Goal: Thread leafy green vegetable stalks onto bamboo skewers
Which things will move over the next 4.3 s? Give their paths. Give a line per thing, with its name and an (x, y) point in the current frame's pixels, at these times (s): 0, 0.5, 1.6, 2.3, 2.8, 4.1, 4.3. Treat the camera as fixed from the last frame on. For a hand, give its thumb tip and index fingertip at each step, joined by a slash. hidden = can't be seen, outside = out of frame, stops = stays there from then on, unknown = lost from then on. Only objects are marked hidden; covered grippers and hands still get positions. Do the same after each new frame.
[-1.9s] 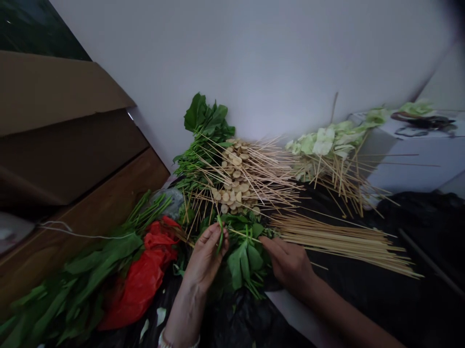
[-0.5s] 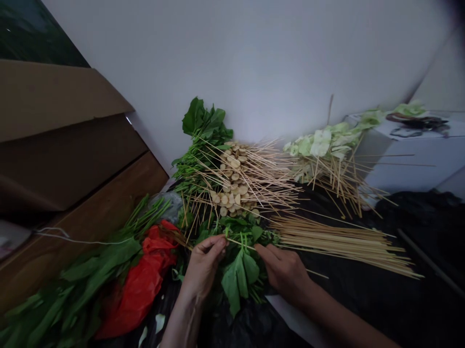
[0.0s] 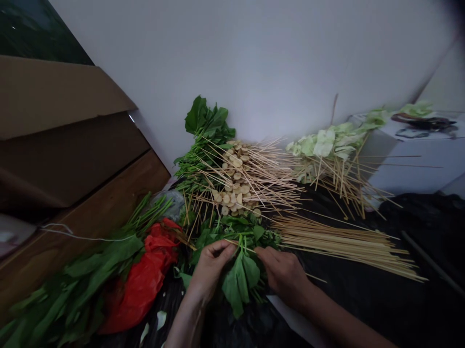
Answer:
bamboo skewer with leafy greens: (248, 250) (248, 259) (250, 246) (250, 248) (249, 250) (248, 270) (249, 267)
leafy green stalk: (235, 251) (229, 268) hidden hidden hidden hidden hidden
left hand: (235, 243)/(236, 244) (220, 232)/(225, 230) (225, 238)/(226, 232) (225, 241)/(220, 237) (227, 243)/(223, 239) (238, 241)/(244, 239) (236, 234)/(241, 233)
right hand: (266, 259)/(253, 255) (265, 267)/(253, 261) (267, 255)/(255, 252) (265, 257)/(255, 252) (266, 258)/(254, 253) (264, 277)/(253, 270) (265, 273)/(253, 267)

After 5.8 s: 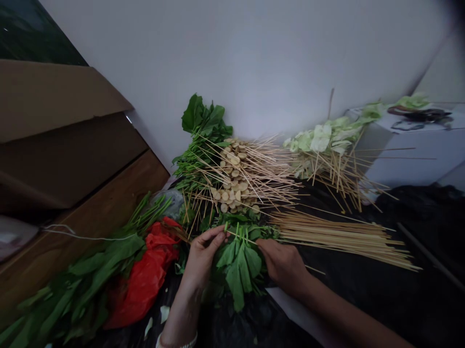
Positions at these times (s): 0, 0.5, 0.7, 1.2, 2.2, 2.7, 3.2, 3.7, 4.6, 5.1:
bamboo skewer with leafy greens: (249, 242) (250, 243) (249, 244) (248, 244) (249, 245) (249, 259) (249, 252) (251, 241) stops
leafy green stalk: (224, 234) (223, 234) (224, 235) (224, 235) (234, 243) hidden hidden hidden hidden hidden
leafy green stalk: hidden hidden hidden hidden hidden (255, 227) (242, 215) (224, 236) stops
left hand: (226, 235)/(225, 228) (225, 234)/(223, 230) (224, 234)/(223, 230) (225, 235)/(223, 231) (236, 243)/(233, 242) (252, 230)/(254, 226) (242, 214)/(243, 213) (226, 228)/(227, 225) (227, 231)/(227, 228) (231, 234)/(231, 234)
right hand: (264, 249)/(254, 248) (264, 250)/(253, 248) (263, 251)/(253, 249) (262, 252)/(253, 250) (263, 254)/(252, 251) (262, 264)/(252, 261) (266, 258)/(253, 255) (264, 248)/(254, 247) stops

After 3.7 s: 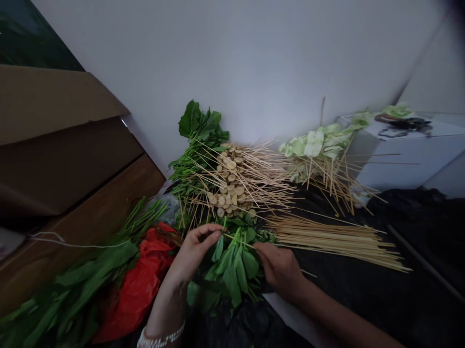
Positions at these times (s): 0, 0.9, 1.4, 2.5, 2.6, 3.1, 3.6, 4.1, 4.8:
bamboo skewer with leafy greens: (247, 246) (247, 245) (247, 245) (385, 237) (395, 238) (236, 257) (213, 221) (187, 144) (198, 155)
left hand: (223, 233)/(223, 230) (223, 236)/(224, 233) (228, 239)/(227, 239) (210, 256)/(207, 235) (208, 257)/(207, 239) (244, 265)/(242, 246) (185, 232)/(204, 215) (192, 228)/(206, 223) (204, 231)/(215, 225)
right hand: (261, 253)/(251, 252) (260, 253)/(251, 253) (260, 253)/(250, 253) (388, 260)/(379, 248) (397, 262)/(392, 250) (260, 277)/(246, 272) (236, 244)/(230, 249) (204, 159)/(202, 160) (250, 195)/(246, 194)

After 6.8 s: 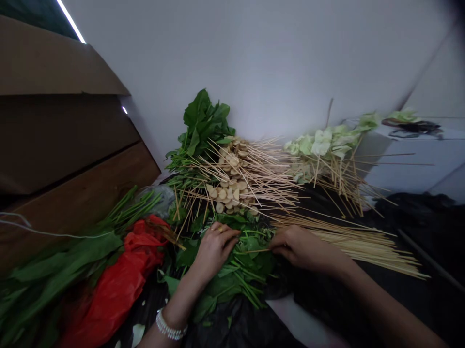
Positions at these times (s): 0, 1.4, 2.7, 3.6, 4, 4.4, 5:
bamboo skewer: (267, 250) (266, 245) (314, 224) (270, 235) (269, 236) (270, 246) (268, 236)
leafy green stalk: hidden hidden (216, 227) (226, 233) (225, 233) (228, 240) (242, 238)
left hand: (237, 239)/(242, 236) (229, 240)/(238, 230) (218, 222)/(218, 212) (229, 229)/(230, 222) (229, 228)/(229, 224) (233, 233)/(233, 231) (227, 228)/(229, 225)
right hand: (278, 250)/(271, 257) (272, 248)/(271, 257) (281, 231)/(286, 238) (267, 238)/(256, 232) (267, 240)/(255, 233) (265, 246)/(253, 241) (267, 240)/(256, 233)

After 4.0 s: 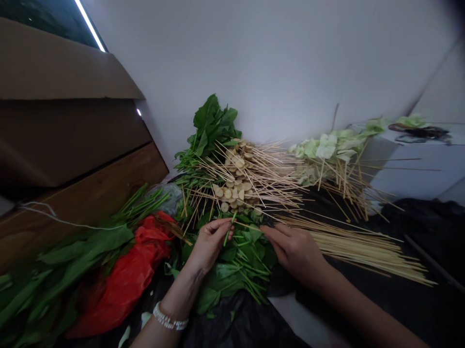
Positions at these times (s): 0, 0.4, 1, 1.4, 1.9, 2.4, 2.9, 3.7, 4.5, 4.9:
leafy green stalk: (230, 229) (233, 236) (247, 235) (249, 232) (248, 234) (245, 236) (246, 238) (248, 232) (252, 225) (246, 235)
leafy green stalk: hidden hidden hidden (234, 237) (224, 223) (226, 229) (228, 235) (239, 237) (240, 230) hidden
left hand: (234, 224)/(234, 221) (238, 228)/(238, 228) (232, 224)/(234, 221) (236, 238)/(239, 234) (225, 219)/(229, 214) (230, 224)/(228, 220) (232, 226)/(229, 221) (230, 222)/(237, 226) (229, 224)/(229, 218) (230, 223)/(228, 219)

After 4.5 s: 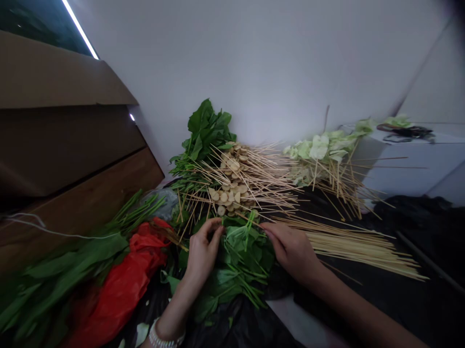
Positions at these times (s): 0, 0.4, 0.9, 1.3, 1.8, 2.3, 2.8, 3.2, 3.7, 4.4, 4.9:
bamboo skewer: (269, 232) (266, 241) (266, 241) (265, 242) (265, 244) (263, 244) (263, 247) (267, 234) (273, 228) (267, 238) (276, 223)
leafy green stalk: (248, 228) (243, 239) (242, 239) (242, 241) (243, 241) (241, 243) (240, 246) (247, 233) (253, 224) (246, 233) (258, 223)
leafy green stalk: (220, 225) (224, 229) (224, 229) (227, 230) (227, 232) (225, 232) (231, 242) hidden hidden hidden hidden
left hand: (225, 228)/(225, 222) (226, 227)/(224, 223) (226, 226)/(226, 223) (228, 228)/(228, 224) (228, 229)/(228, 225) (226, 231)/(224, 229) (234, 237)/(231, 235) (214, 222)/(221, 225) (215, 232)/(213, 229) (208, 230)/(214, 221) (203, 231)/(210, 226)
right hand: (269, 233)/(258, 228) (262, 241)/(252, 239) (262, 242)/(252, 240) (261, 243)/(252, 241) (261, 243)/(253, 241) (260, 246)/(253, 248) (259, 248)/(250, 247) (267, 236)/(258, 234) (272, 232)/(264, 229) (266, 240)/(256, 239) (277, 230)/(268, 225)

